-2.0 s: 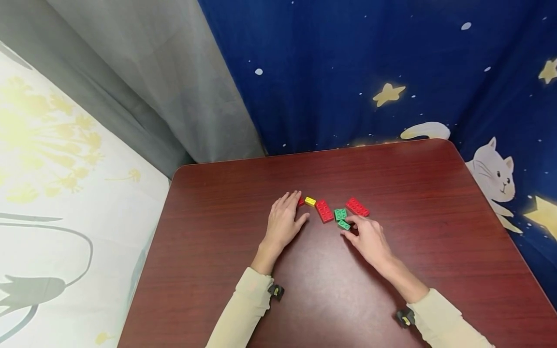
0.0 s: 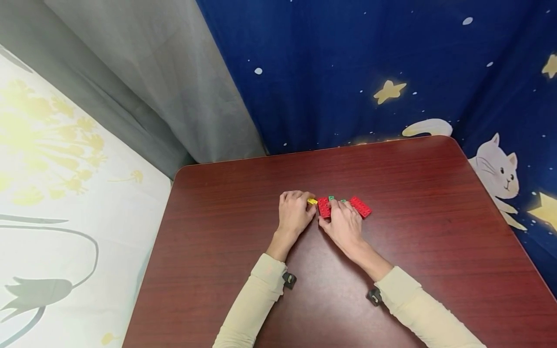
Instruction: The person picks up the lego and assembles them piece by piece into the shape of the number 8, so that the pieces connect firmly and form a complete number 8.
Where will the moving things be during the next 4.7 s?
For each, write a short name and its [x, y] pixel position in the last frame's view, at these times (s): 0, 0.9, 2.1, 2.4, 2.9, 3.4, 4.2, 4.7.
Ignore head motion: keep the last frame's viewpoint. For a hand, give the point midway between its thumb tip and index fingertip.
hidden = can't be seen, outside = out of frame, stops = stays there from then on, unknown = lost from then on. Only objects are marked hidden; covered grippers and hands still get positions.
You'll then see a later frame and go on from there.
small yellow lego brick: [312, 202] [307, 207] [305, 231] [307, 234] stops
red lego brick: [325, 207] [320, 217] [319, 235] stops
left hand: [308, 201] [303, 206] [301, 231] [303, 233] stops
right hand: [321, 213] [322, 219] [321, 235] stops

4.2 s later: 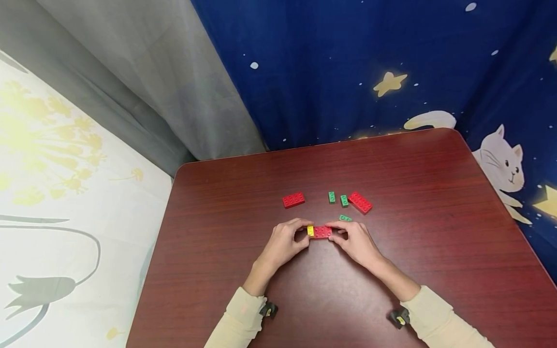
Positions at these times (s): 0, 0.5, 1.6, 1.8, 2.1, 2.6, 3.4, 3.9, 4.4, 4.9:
right hand: [323, 232] [323, 232] [323, 232] [323, 232] [323, 232] [323, 232] [326, 228] [341, 219] [338, 221] [339, 223]

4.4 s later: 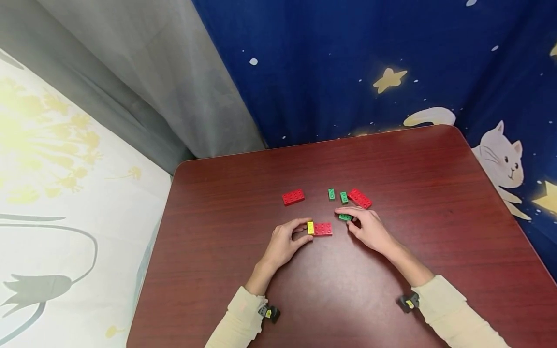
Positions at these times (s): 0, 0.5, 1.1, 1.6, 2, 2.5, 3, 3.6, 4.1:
small green lego brick: [345, 217] [347, 220] [346, 222] [346, 224] [345, 225] [344, 225] [340, 223] [334, 224] [331, 226]
right hand: [338, 218] [339, 220] [337, 223] [339, 225] [337, 227] [337, 226] [334, 224] [327, 226] [324, 227]

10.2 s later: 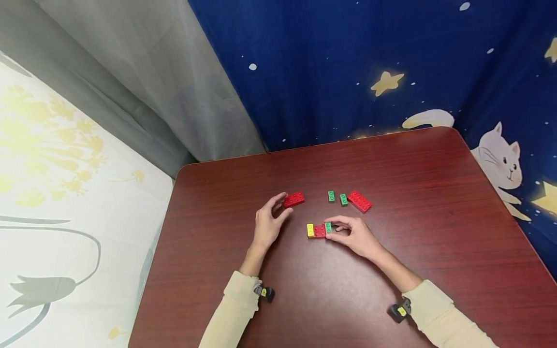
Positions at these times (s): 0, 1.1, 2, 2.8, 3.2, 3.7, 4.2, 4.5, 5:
red lego brick: [294, 199] [294, 199] [294, 199] [294, 201] [300, 204] [307, 211] [315, 220] [318, 223] [318, 225]
left hand: [285, 202] [282, 200] [283, 200] [283, 201] [289, 205] [296, 212] [303, 221] [306, 225] [307, 226]

